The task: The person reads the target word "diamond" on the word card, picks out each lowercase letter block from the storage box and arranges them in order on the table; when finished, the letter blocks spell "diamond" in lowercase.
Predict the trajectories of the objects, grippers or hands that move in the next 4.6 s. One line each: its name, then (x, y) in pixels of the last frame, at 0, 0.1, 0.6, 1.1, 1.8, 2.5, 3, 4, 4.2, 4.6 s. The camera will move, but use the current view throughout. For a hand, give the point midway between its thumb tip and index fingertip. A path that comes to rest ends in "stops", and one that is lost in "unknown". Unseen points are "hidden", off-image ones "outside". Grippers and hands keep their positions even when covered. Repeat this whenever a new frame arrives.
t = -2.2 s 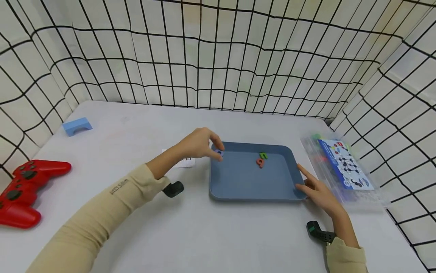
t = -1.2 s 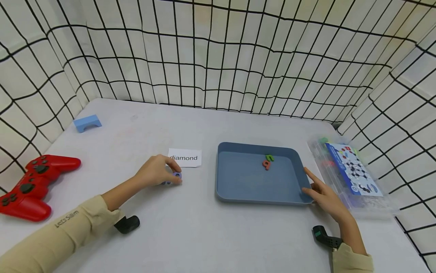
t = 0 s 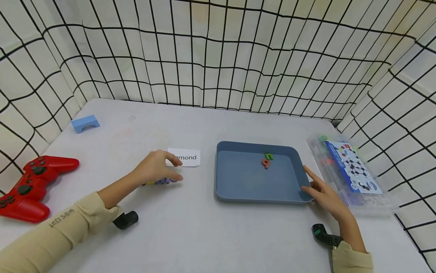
left hand: (175, 171) (178, 164) (229, 144) (260, 138) (265, 153) (265, 159) (262, 157) stops

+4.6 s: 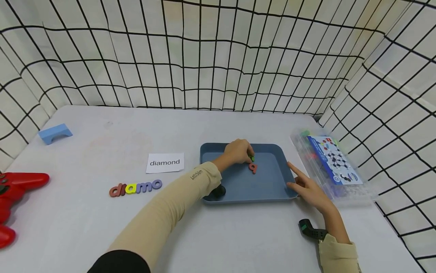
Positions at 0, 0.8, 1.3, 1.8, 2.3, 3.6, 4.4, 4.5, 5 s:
green letter n block: (253, 159) (248, 151) (203, 168) (169, 182) (168, 183) stops
left hand: (245, 157) (241, 155) (197, 171) (163, 183) (161, 186) (194, 154) (254, 154) (253, 157) (248, 166)

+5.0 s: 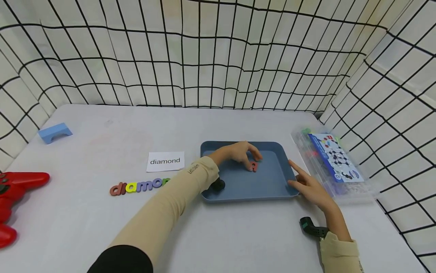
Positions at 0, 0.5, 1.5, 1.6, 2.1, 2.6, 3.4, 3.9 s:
red letter d block: (254, 167) (256, 166) (250, 155) (248, 154) (204, 154) (178, 179) (176, 182) (176, 182)
left hand: (248, 164) (251, 168) (244, 153) (241, 152) (199, 154) (171, 176) stops

